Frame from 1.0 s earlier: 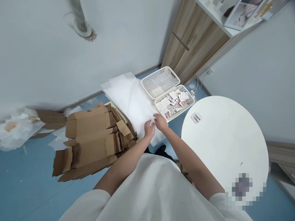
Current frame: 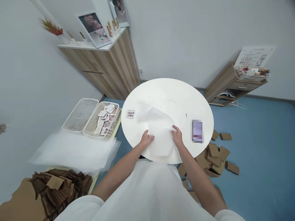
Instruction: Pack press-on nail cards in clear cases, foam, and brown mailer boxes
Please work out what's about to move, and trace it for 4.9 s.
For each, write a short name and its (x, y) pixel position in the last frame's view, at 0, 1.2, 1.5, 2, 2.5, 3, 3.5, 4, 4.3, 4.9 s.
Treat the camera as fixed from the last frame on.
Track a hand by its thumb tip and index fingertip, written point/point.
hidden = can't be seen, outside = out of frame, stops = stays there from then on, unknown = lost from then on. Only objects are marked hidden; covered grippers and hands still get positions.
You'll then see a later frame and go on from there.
white foam sheet: (158, 129) (161, 132) (162, 130) (163, 130) (163, 130) (163, 130) (163, 130) (163, 130) (163, 130) (162, 133)
clear case with press-on nail card: (130, 114) (130, 114) (130, 114) (130, 114) (130, 114) (131, 114) (148, 123) (164, 136) stops
left hand: (155, 136)/(147, 130) (154, 142)/(154, 133) (155, 142)/(154, 133) (136, 130)/(132, 123) (125, 118)/(126, 114) (127, 118)/(129, 115) (142, 127)/(145, 124) (158, 140)/(160, 136) (159, 141)/(162, 138) (155, 154)/(157, 147)
right hand: (173, 131)/(173, 126) (168, 143)/(170, 135) (168, 143)/(170, 135) (150, 131)/(151, 123) (133, 122)/(135, 115) (133, 123)/(133, 116) (152, 133)/(152, 124) (170, 147)/(168, 138) (169, 147)/(167, 138) (166, 149)/(165, 150)

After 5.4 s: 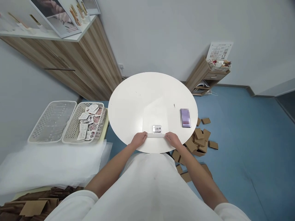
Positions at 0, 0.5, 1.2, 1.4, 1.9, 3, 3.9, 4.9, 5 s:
white foam sheet: (155, 122) (154, 119) (155, 120) (154, 121) (153, 124) (154, 124) (150, 126) stops
left hand: (147, 136)/(148, 136) (146, 131)/(147, 130) (154, 137)/(156, 129) (152, 141)/(154, 134) (151, 137)/(152, 134) (153, 140)/(155, 131) (143, 133)/(142, 136) (149, 141)/(150, 132) (149, 141)/(150, 133)
right hand: (166, 136)/(165, 137) (165, 130)/(165, 132) (159, 136)/(158, 130) (157, 140)/(157, 135) (157, 135)/(157, 135) (158, 141)/(156, 134) (157, 132)/(158, 132) (155, 140)/(152, 133) (155, 141)/(153, 134)

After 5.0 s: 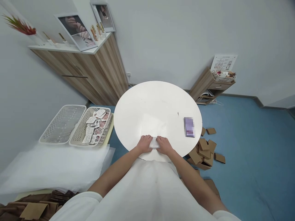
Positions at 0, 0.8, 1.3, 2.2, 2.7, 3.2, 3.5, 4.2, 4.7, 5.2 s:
white foam sheet: (154, 134) (152, 138) (153, 137) (154, 141) (153, 142) (150, 144) (151, 144) (152, 142) (152, 139) (151, 143)
left hand: (152, 150)/(153, 141) (143, 140)/(140, 143) (143, 138)/(141, 135) (156, 154)/(159, 145) (154, 158)/(158, 149) (146, 148)/(143, 146) (147, 148)/(145, 149) (151, 147)/(153, 149) (153, 155)/(156, 146) (148, 155)/(154, 147)
right hand: (158, 149)/(156, 142) (163, 142)/(163, 142) (165, 143)/(167, 137) (162, 143)/(161, 144) (158, 152)/(160, 140) (155, 155)/(157, 140) (154, 156)/(156, 141) (153, 151)/(154, 141) (155, 155)/(152, 143) (154, 155)/(151, 145)

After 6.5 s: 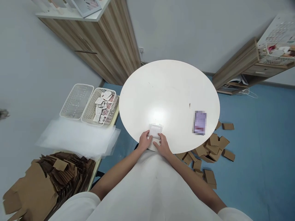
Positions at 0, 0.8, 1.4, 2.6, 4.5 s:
white foam sheet: (155, 131) (128, 105) (128, 102) stops
brown cardboard mailer box: (31, 193) (31, 193) (31, 193) (58, 184) (93, 149)
left hand: (151, 136)/(150, 130) (125, 115)/(124, 106) (125, 112)/(124, 103) (37, 204)/(32, 198) (56, 203)/(31, 205)
right hand: (155, 143)/(158, 133) (127, 117)/(133, 106) (126, 113)/(132, 103) (54, 186)/(47, 179) (81, 164)/(74, 155)

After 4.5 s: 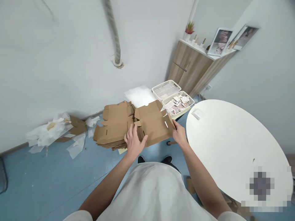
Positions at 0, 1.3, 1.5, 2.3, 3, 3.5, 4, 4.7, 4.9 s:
brown cardboard mailer box: (153, 123) (219, 143) (218, 141) (219, 142) (221, 142) (216, 142) (211, 141) (211, 142) (208, 141)
left hand: (147, 137)/(138, 126) (202, 131)/(201, 130) (202, 130)/(201, 128) (202, 141)/(205, 144) (207, 147)/(219, 138) (201, 145)/(215, 140) (190, 135)/(194, 129) (201, 139)/(200, 134) (196, 135)/(197, 133)
right hand: (174, 128)/(172, 120) (231, 166)/(228, 163) (229, 164)/(227, 162) (236, 154)/(238, 157) (237, 150)/(233, 149) (216, 155)/(228, 147) (206, 159)/(217, 148) (200, 155)/(214, 146) (199, 156)/(214, 146)

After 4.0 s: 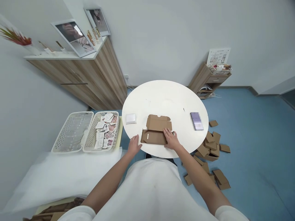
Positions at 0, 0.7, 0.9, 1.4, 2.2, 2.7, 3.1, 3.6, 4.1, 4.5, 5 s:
brown cardboard mailer box: (157, 130) (156, 131) (155, 133) (155, 133) (156, 132) (159, 134) (162, 131) (169, 122) (172, 119) (173, 118) (167, 117)
left hand: (141, 144)/(139, 135) (148, 140)/(145, 136) (143, 140)/(143, 136) (148, 145)/(145, 132) (151, 150)/(148, 130) (155, 152)/(152, 133) (158, 150)/(151, 131) (163, 133)/(161, 128) (167, 132)/(162, 125) (152, 131)/(148, 127) (128, 122)/(124, 119)
right hand: (166, 146)/(163, 130) (160, 150)/(160, 131) (160, 153)/(160, 132) unknown

